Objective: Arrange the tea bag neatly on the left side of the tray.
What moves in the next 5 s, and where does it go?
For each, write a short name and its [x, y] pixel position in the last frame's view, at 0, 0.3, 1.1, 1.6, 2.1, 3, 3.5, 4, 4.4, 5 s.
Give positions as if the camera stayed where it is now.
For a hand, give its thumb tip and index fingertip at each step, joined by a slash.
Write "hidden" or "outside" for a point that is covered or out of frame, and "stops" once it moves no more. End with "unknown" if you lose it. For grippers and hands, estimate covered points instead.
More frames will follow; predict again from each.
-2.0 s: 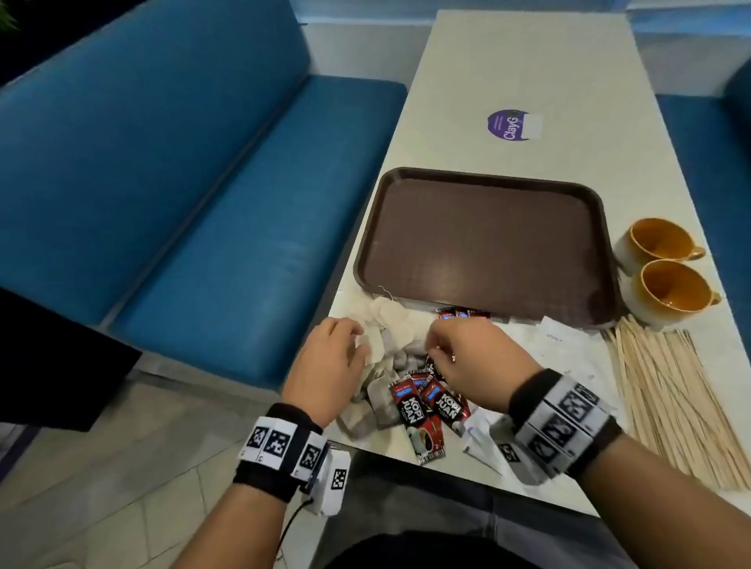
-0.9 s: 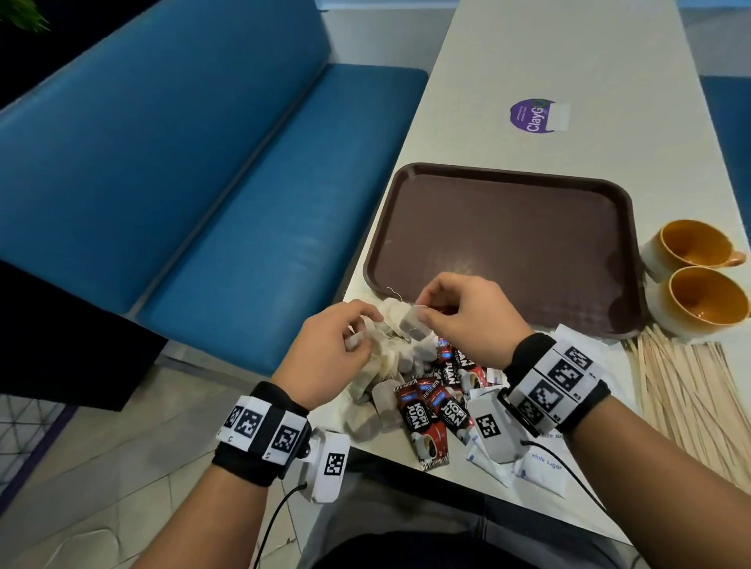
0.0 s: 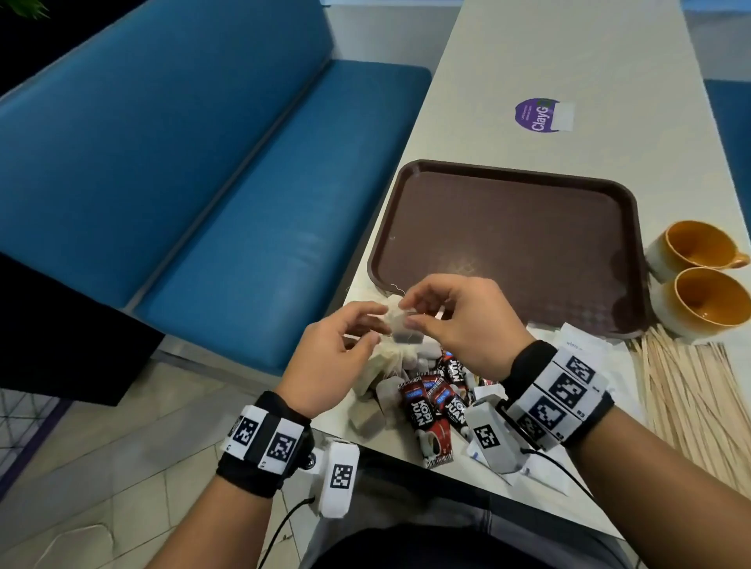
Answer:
red and black coffee sachet: [432, 436] [432, 436] [432, 436] [436, 471] [466, 429] [457, 430] stops
bunch of white tea bags: [405, 325] [425, 341] [408, 351] [474, 322] [478, 335] [429, 364] [393, 370] [424, 347] [439, 331] [421, 356]
left hand: [374, 335]/[391, 318] [393, 387]/[387, 381] [395, 341]/[400, 331] [416, 493]/[435, 493] [438, 464]/[459, 416] [375, 359]/[381, 352] [376, 349]/[380, 339] [348, 347]/[344, 321] [354, 322]/[353, 327] [402, 335]/[408, 333]
right hand: [404, 321]/[403, 307] [425, 327]/[417, 323] [410, 344]/[406, 331] [479, 311]/[480, 310] [481, 327]/[483, 325] [426, 352]/[426, 352] [391, 362]/[390, 356] [426, 337]/[417, 301] [446, 320]/[439, 318] [419, 340]/[409, 331]

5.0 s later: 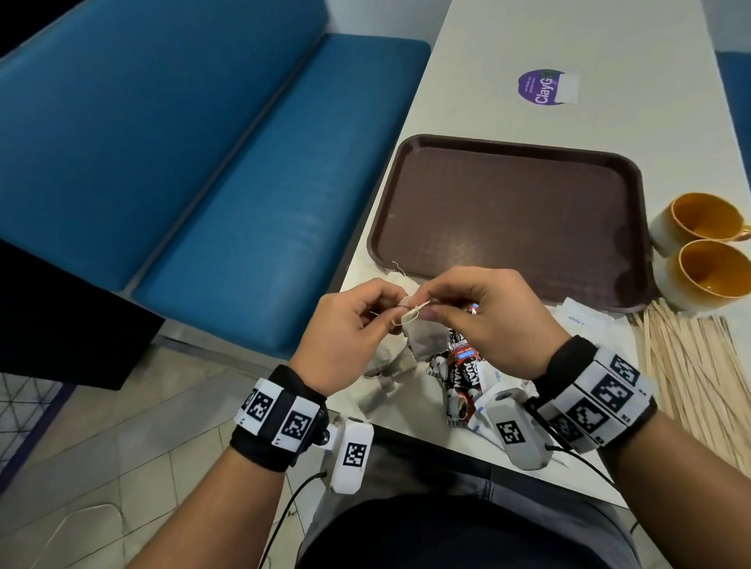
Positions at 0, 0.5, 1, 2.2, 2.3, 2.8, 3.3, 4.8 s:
bunch of white tea bags: [422, 330] [459, 294] [459, 299] [364, 308] [343, 307] [337, 276] [373, 271] [368, 246]
white tea bag with string: hidden hidden hidden hidden hidden hidden [481, 183] [415, 151]
left hand: [403, 309]/[409, 306] [391, 346]/[416, 338] [389, 306]/[398, 306] [372, 310]/[354, 320] [348, 305]/[339, 313] [338, 272]/[340, 274] [373, 275]/[369, 282] [369, 251]/[378, 243]
right hand: [420, 313]/[410, 304] [462, 285]/[455, 268] [463, 281]/[460, 271] [427, 308]/[432, 300] [432, 324]/[436, 309] [438, 321]/[444, 322] [493, 172]/[497, 170] [421, 135]/[423, 134]

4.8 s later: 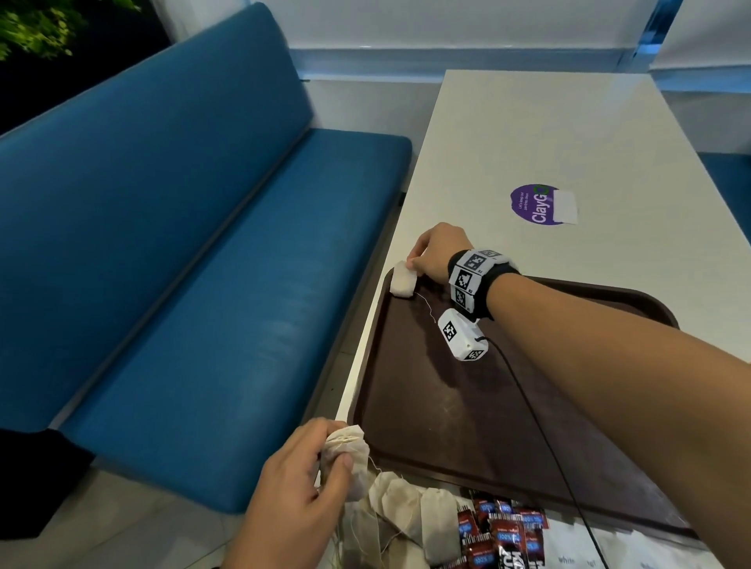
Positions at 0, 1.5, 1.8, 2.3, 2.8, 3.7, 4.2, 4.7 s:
bunch of white tea bags: [346, 453] [329, 505] [332, 480] [334, 458] [330, 449] [329, 444] [326, 481] [318, 480]
white tea bag with string: hidden [385, 441] [394, 400] [420, 291] [401, 294] [402, 285] stops
white tea bag with string: hidden hidden hidden hidden hidden hidden [379, 478] [389, 427]
left hand: [348, 457]/[360, 451] [388, 523]/[381, 500] [371, 481]/[370, 476] [339, 489]/[351, 449] [336, 471]/[343, 433] [336, 460]/[346, 441] [365, 499]/[359, 472] [323, 497]/[346, 478]
right hand: [410, 264]/[412, 264] [398, 453]/[395, 445] [403, 403]/[407, 400] [424, 281]/[428, 288] [406, 278]/[408, 281] [390, 280]/[392, 281] [383, 469]/[372, 434] [400, 423]/[397, 415]

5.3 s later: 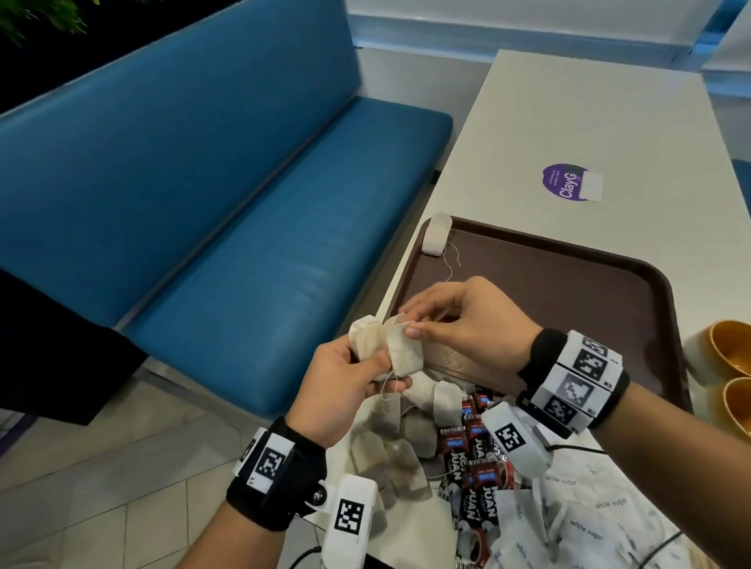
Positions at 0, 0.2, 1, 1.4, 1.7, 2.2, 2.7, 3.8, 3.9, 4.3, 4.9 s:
bunch of white tea bags: [367, 338] [366, 337] [351, 336] [354, 338] [357, 339] [355, 339] [353, 341] [350, 342] [350, 343] [349, 342] [379, 334]
white tea bag with string: [404, 347] [408, 326] [430, 255] [433, 253] [434, 248] [430, 257] [429, 256] [428, 257] [429, 256] [429, 255] [430, 248]
left hand: [391, 349]/[396, 334] [380, 336]/[390, 334] [364, 336]/[372, 336] [365, 338]/[373, 337] [368, 339]/[376, 339] [367, 340]/[373, 340] [365, 341]/[371, 341] [361, 341]/[369, 341] [362, 342]/[369, 341] [357, 353]/[366, 338] [399, 351]/[404, 333]
right hand: [409, 331]/[406, 328] [417, 315]/[415, 310] [436, 246]/[439, 246] [441, 243]/[445, 245] [438, 242]/[441, 247] [438, 246]/[449, 240] [448, 242]/[450, 235] [441, 266]/[444, 261] [436, 273]/[441, 265] [447, 260]/[450, 260] [405, 326]/[404, 311]

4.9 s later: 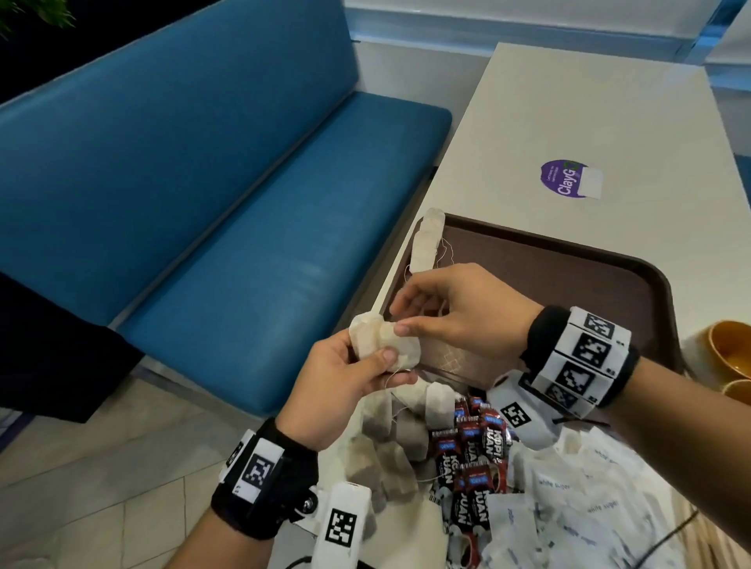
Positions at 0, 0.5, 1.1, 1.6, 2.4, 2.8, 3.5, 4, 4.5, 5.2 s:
bunch of white tea bags: [368, 336] [360, 329] [348, 337] [352, 336] [353, 332] [375, 327] hidden hidden hidden hidden
white tea bag with string: [401, 345] [396, 317] [415, 284] [419, 277] [416, 275] [418, 263] stops
white tea bag with string: hidden hidden hidden hidden hidden [386, 333] [413, 299] [413, 289] stops
left hand: [389, 353]/[394, 334] [376, 340]/[384, 331] [356, 347]/[365, 341] [359, 345]/[368, 339] [355, 358]/[371, 338] [380, 355]/[391, 331] [374, 346]/[384, 341] [363, 346]/[377, 345] stops
right hand: [394, 328]/[393, 313] [407, 305]/[413, 307] [423, 270]/[429, 275] [424, 264]/[440, 266] [424, 267]/[430, 267] [386, 316]/[386, 290] [418, 291]/[420, 295] [419, 278]/[421, 277] [425, 282]/[436, 276] [419, 297]/[428, 294]

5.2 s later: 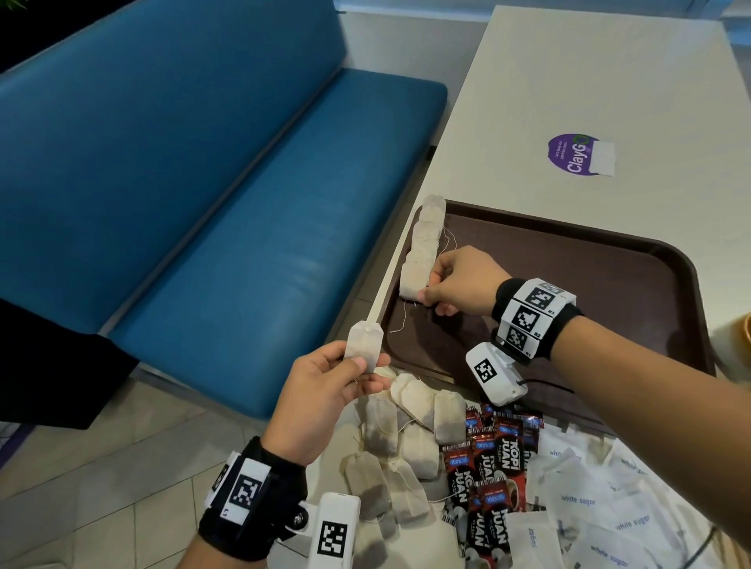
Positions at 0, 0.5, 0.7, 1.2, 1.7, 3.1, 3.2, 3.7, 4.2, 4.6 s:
white tea bag with string: [364, 345] [372, 332] [385, 317] [420, 289] [411, 297] [410, 313] stops
white tea bag with string: hidden hidden hidden [382, 425] [382, 425] [382, 425] [384, 434] [371, 436] [403, 472] [324, 443]
white tea bag with string: [449, 417] [449, 417] [449, 417] [449, 417] [449, 417] [450, 420] [453, 425] [451, 430] [421, 457] hidden
left hand: [357, 360]/[373, 351] [365, 346]/[365, 336] [376, 333]/[376, 326] [387, 334]/[380, 314] [418, 358]/[410, 318] [387, 427]/[398, 403] [384, 423]/[394, 416] [355, 427]/[356, 427] [412, 478]/[407, 474] [322, 443]/[324, 426]
right hand: [421, 296]/[432, 292] [404, 300]/[414, 289] [396, 331]/[393, 295] [425, 287]/[428, 292] [422, 280]/[425, 274] [452, 440]/[438, 388] [448, 452]/[434, 387] [464, 416]/[458, 414] [415, 474]/[422, 434] [397, 474]/[405, 447]

